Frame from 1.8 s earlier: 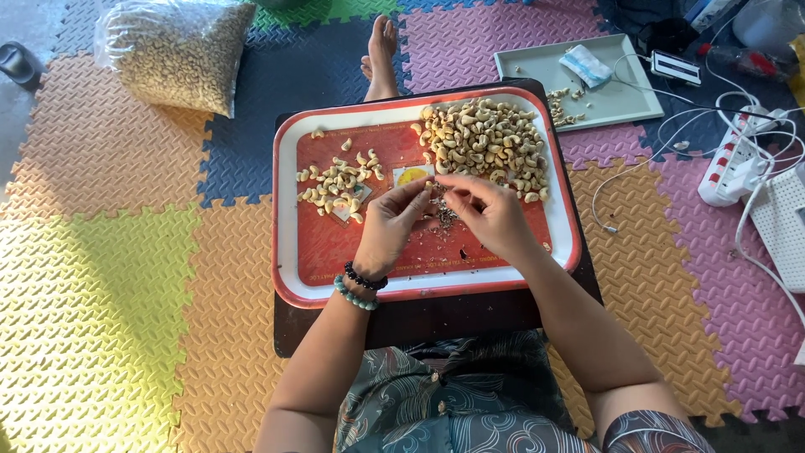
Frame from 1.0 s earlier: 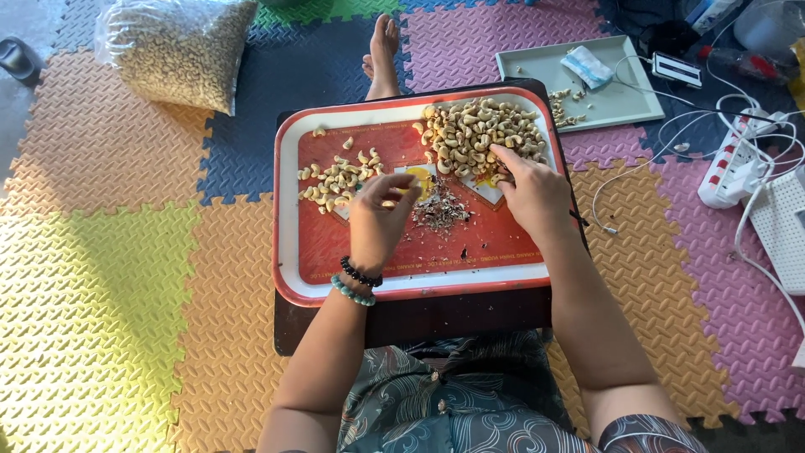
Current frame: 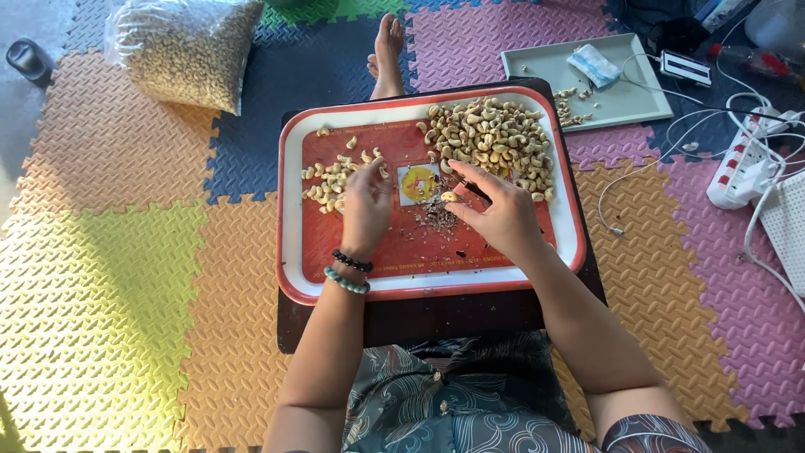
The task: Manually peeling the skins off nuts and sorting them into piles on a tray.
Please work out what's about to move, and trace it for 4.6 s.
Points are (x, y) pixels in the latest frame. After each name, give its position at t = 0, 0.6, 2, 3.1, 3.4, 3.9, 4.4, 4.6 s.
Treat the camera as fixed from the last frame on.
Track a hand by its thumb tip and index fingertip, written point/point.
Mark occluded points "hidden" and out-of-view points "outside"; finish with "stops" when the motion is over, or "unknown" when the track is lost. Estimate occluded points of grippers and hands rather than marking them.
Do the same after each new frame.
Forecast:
small dark peeling knife: (478, 191) (475, 195) (474, 206) (477, 205) (472, 208) (475, 206) stops
cashew nut: (449, 196) (443, 197) (432, 189) (435, 193) (432, 191) stops
left hand: (386, 180)/(385, 163) (433, 200)/(438, 184) (427, 190)/(425, 181) (431, 193)/(430, 185) (425, 189)/(424, 180) (426, 191)/(426, 179) (429, 193)/(429, 171) (428, 192)/(429, 173)
right hand: (449, 202)/(449, 163) (438, 203)/(446, 162) (445, 196)/(436, 182) stops

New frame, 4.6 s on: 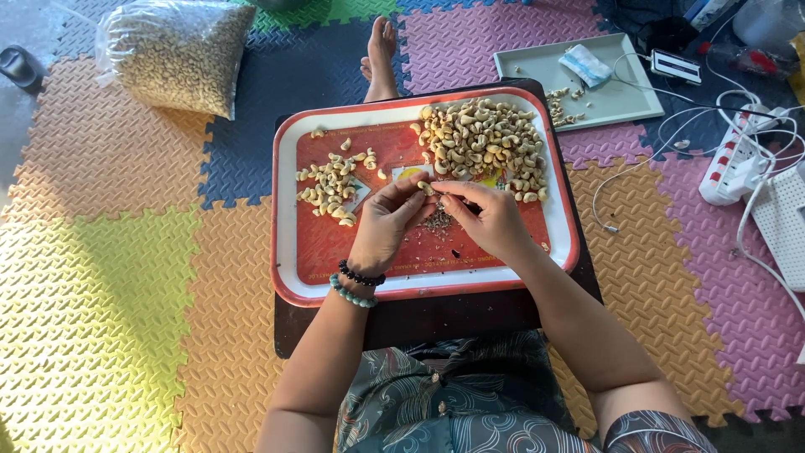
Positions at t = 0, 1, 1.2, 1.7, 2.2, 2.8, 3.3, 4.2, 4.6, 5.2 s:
small dark peeling knife: (472, 206) (473, 205) (471, 205) (475, 203) (471, 202) (470, 205) (477, 201) (481, 199) (556, 192) (498, 182)
left hand: (422, 194)/(423, 175) (432, 204)/(430, 183) (432, 200)/(430, 183) (429, 196)/(430, 181) (423, 195)/(422, 176) (425, 195)/(428, 181) (425, 192)/(434, 188) (434, 199)/(426, 187) (387, 176)/(382, 161) (437, 206)/(442, 186)
right hand: (444, 195)/(433, 182) (442, 199)/(435, 181) (443, 199)/(436, 181) (448, 192)/(438, 174) (444, 193)/(436, 175) (442, 197)/(432, 178) (446, 195)/(435, 182) (459, 186)/(445, 171) (512, 174)/(516, 136) (467, 185)/(471, 146)

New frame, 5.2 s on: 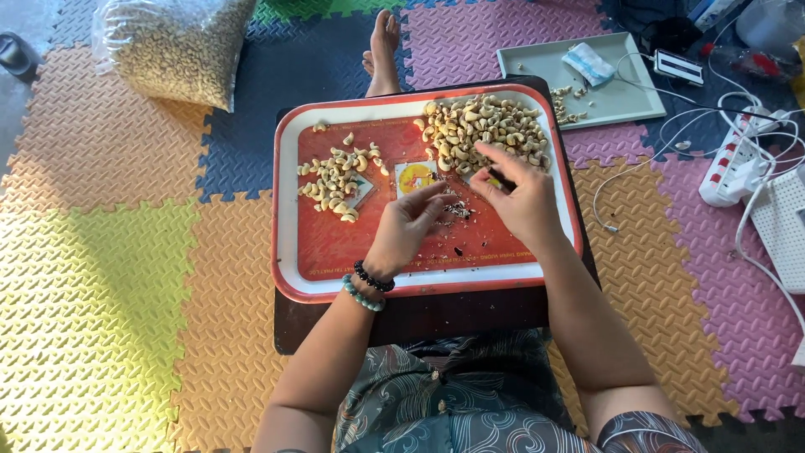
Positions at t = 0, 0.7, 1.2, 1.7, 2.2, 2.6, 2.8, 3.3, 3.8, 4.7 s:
small dark peeling knife: (502, 180) (489, 188) (577, 182) (516, 179) (471, 202) stops
cashew nut: (479, 175) (452, 194) hidden hidden hidden hidden hidden hidden hidden hidden
cashew nut: hidden hidden hidden (496, 170) (443, 199) (428, 187) stops
left hand: (440, 203)/(445, 183) (446, 208)/(451, 184) (386, 174)/(383, 156) (439, 202)/(441, 187) (434, 196)/(438, 192) (419, 188)/(428, 177) (424, 194)/(428, 175) (422, 191)/(425, 174) (424, 192)/(428, 177) (423, 189)/(423, 170)
right hand: (471, 182)/(476, 143) (459, 198)/(462, 150) (534, 162)/(550, 119) (487, 178)/(494, 131) (439, 208)/(446, 160) (446, 194)/(439, 173) (446, 197)/(438, 181) (446, 201)/(433, 190) (444, 198)/(434, 189) (449, 192)/(440, 174)

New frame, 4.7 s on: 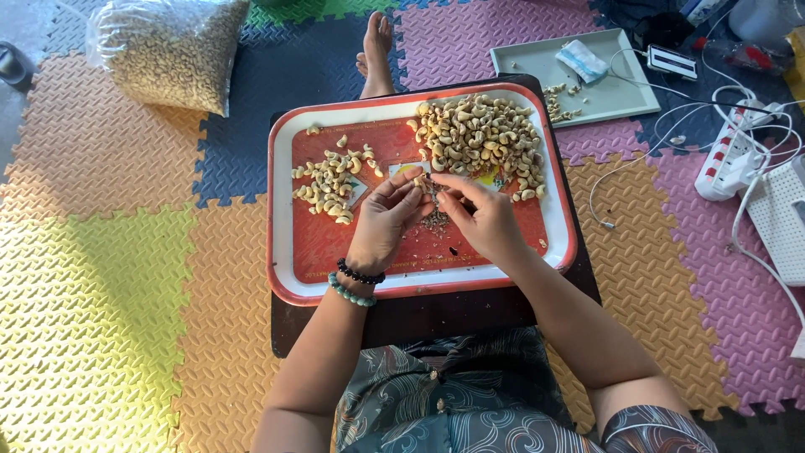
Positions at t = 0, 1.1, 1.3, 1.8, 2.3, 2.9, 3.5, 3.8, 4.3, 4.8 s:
small dark peeling knife: (467, 203) (469, 204) (471, 205) (469, 203) (558, 190) (481, 192) (464, 207) (465, 207) (473, 205) (465, 208)
cashew nut: hidden hidden hidden hidden hidden (447, 194) (427, 185) stops
left hand: (417, 190)/(417, 170) (415, 186)/(427, 178) (417, 186)/(429, 182) (430, 199)/(421, 184) (398, 180)/(394, 163) (439, 201)/(445, 193) (429, 199)/(432, 188) (424, 196)/(427, 184) stops
right hand: (442, 192)/(433, 174) (442, 196)/(434, 180) (442, 192)/(431, 181) (444, 195)/(432, 182) (512, 181)/(514, 141) (461, 198)/(441, 171) (449, 200)/(433, 175) (443, 199)/(429, 177) (441, 199)/(430, 188) (438, 196)/(429, 178)

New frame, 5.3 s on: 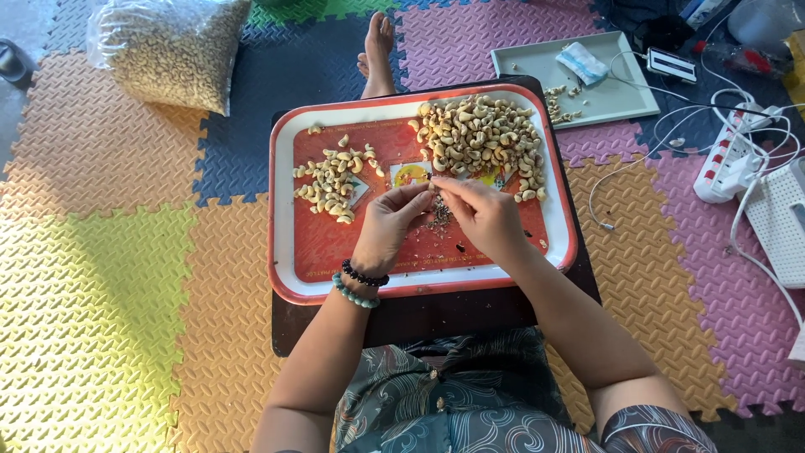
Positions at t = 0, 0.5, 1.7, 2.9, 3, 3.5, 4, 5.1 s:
small dark peeling knife: (472, 204) (473, 204) (569, 196) (480, 197) (477, 197) (468, 204) (471, 207) (465, 205)
cashew nut: hidden hidden (523, 171) (425, 187) stops
left hand: (430, 196)/(430, 186) (427, 193)/(430, 185) (402, 188)/(401, 172) (419, 191)/(422, 182) (415, 189)/(421, 180) (426, 194)/(426, 178) stops
right hand: (448, 193)/(436, 181) (447, 190)/(437, 175) (526, 186)/(529, 165) (458, 183)/(457, 154) (451, 187)/(447, 162) (438, 196)/(434, 174) (439, 199)/(429, 183) (436, 196)/(430, 175)

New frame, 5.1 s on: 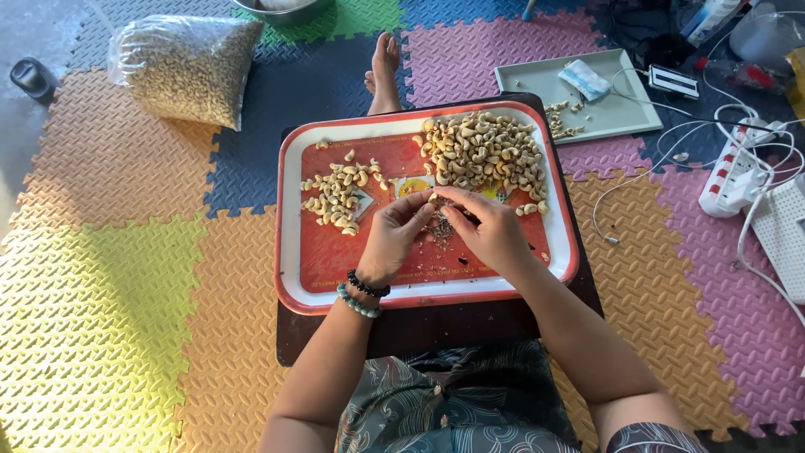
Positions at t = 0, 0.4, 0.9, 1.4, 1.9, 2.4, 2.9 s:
small dark peeling knife: (470, 215) (480, 215) (509, 201) (571, 212) (582, 214) (476, 217) (478, 216)
cashew nut: hidden hidden hidden hidden (533, 194) (442, 214) (428, 198)
left hand: (431, 206)/(433, 194) (434, 208)/(428, 196) (393, 188)/(389, 179) (414, 200)/(414, 191) (430, 210)/(430, 198) (434, 211)/(439, 200) (427, 210)/(425, 186)
right hand: (442, 207)/(437, 186) (452, 200)/(443, 187) (483, 205)/(479, 177) (526, 217)/(524, 192) (536, 220)/(535, 190) (439, 227)/(444, 182) (449, 208)/(443, 190)

